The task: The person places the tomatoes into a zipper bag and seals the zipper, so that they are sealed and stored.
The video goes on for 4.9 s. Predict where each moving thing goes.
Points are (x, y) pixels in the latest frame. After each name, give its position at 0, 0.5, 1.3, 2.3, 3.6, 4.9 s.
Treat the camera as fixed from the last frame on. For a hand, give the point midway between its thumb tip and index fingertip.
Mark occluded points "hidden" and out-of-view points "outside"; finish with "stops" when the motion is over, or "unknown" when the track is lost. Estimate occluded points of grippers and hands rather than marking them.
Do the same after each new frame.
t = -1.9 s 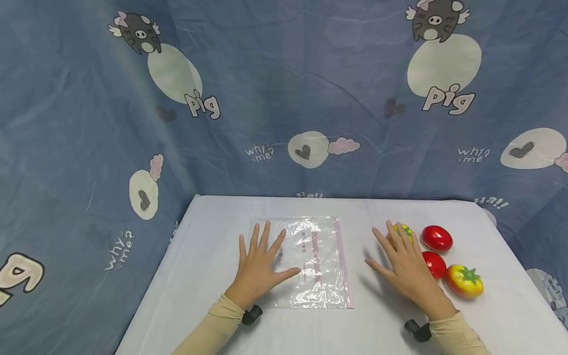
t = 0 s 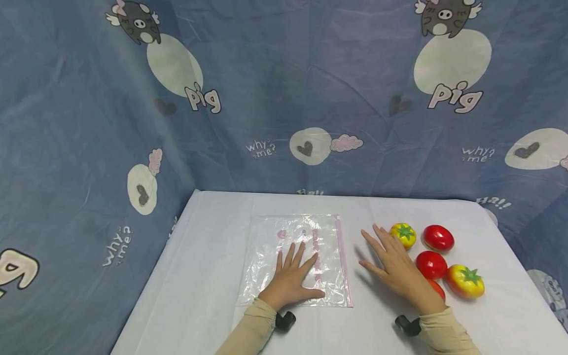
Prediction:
left hand: (312, 272) (311, 270) (310, 271) (306, 264) (306, 265) (342, 265)
right hand: (352, 248) (351, 249) (352, 249) (344, 243) (330, 236) (333, 234)

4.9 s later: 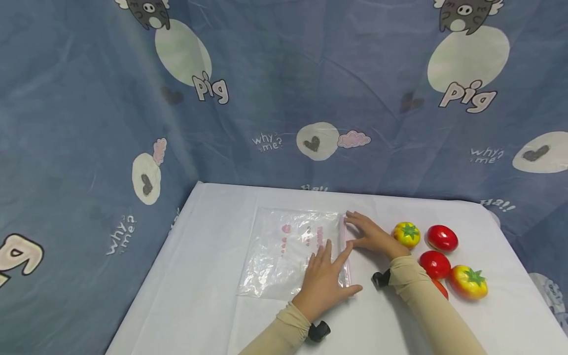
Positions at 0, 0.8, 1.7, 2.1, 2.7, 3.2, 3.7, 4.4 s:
left hand: (346, 262) (336, 265) (328, 256) (326, 251) stops
right hand: (337, 231) (335, 232) (334, 232) (333, 233) (331, 233) (333, 232) (342, 226) (383, 218)

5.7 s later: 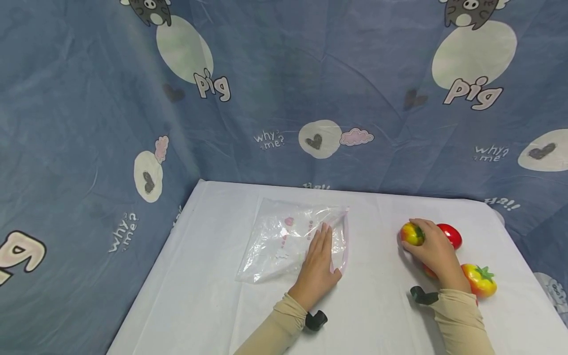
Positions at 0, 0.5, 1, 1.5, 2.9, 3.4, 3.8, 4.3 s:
small yellow-orange tomato: (413, 235) (411, 234) (405, 233) (382, 229) (341, 239) (338, 242) (336, 242) (334, 240)
right hand: (396, 232) (393, 232) (389, 229) (369, 227) (326, 238) (323, 241) (327, 242) (328, 241)

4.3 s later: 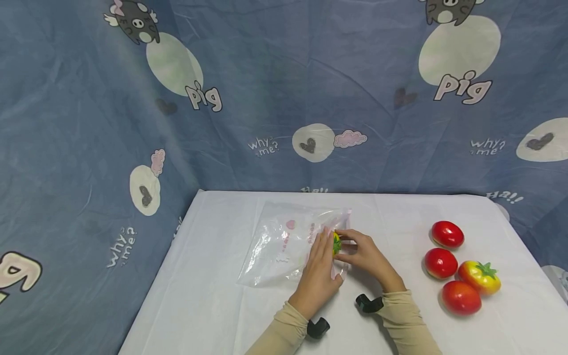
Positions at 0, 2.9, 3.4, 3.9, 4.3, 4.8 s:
small yellow-orange tomato: (332, 243) hidden hidden (298, 230) stops

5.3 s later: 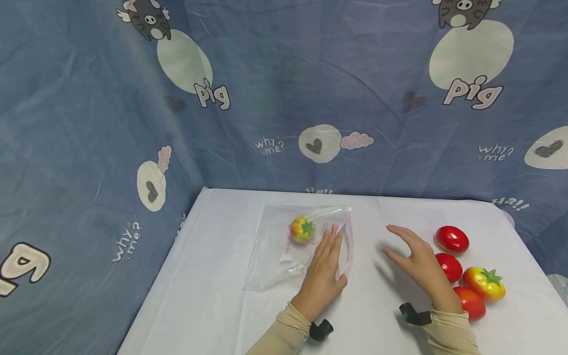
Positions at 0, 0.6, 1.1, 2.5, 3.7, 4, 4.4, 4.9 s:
round red tomato with green stem: (447, 268) (447, 268) (447, 268) (447, 269) (432, 263) (427, 261) (416, 259) (414, 258)
right hand: (376, 238) (394, 244) (398, 249) (427, 260) (415, 260) (411, 258) (404, 255) (403, 253)

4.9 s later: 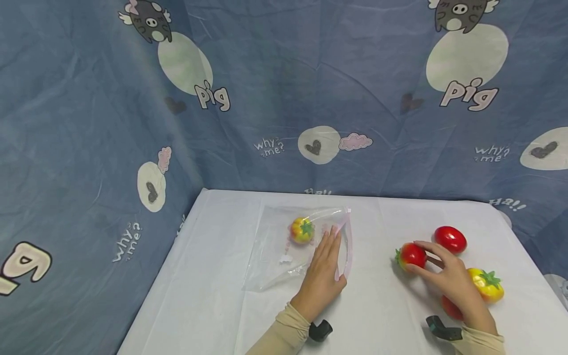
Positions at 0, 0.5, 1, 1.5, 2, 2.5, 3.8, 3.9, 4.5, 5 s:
round red tomato with green stem: (412, 256) (406, 256) (400, 255) (391, 254) (381, 253) (371, 251) (347, 248) (346, 247) (341, 248) (340, 249)
right hand: (402, 253) (397, 253) (389, 253) (382, 252) (372, 251) (361, 249) (337, 247) (336, 247) (327, 247) (324, 249)

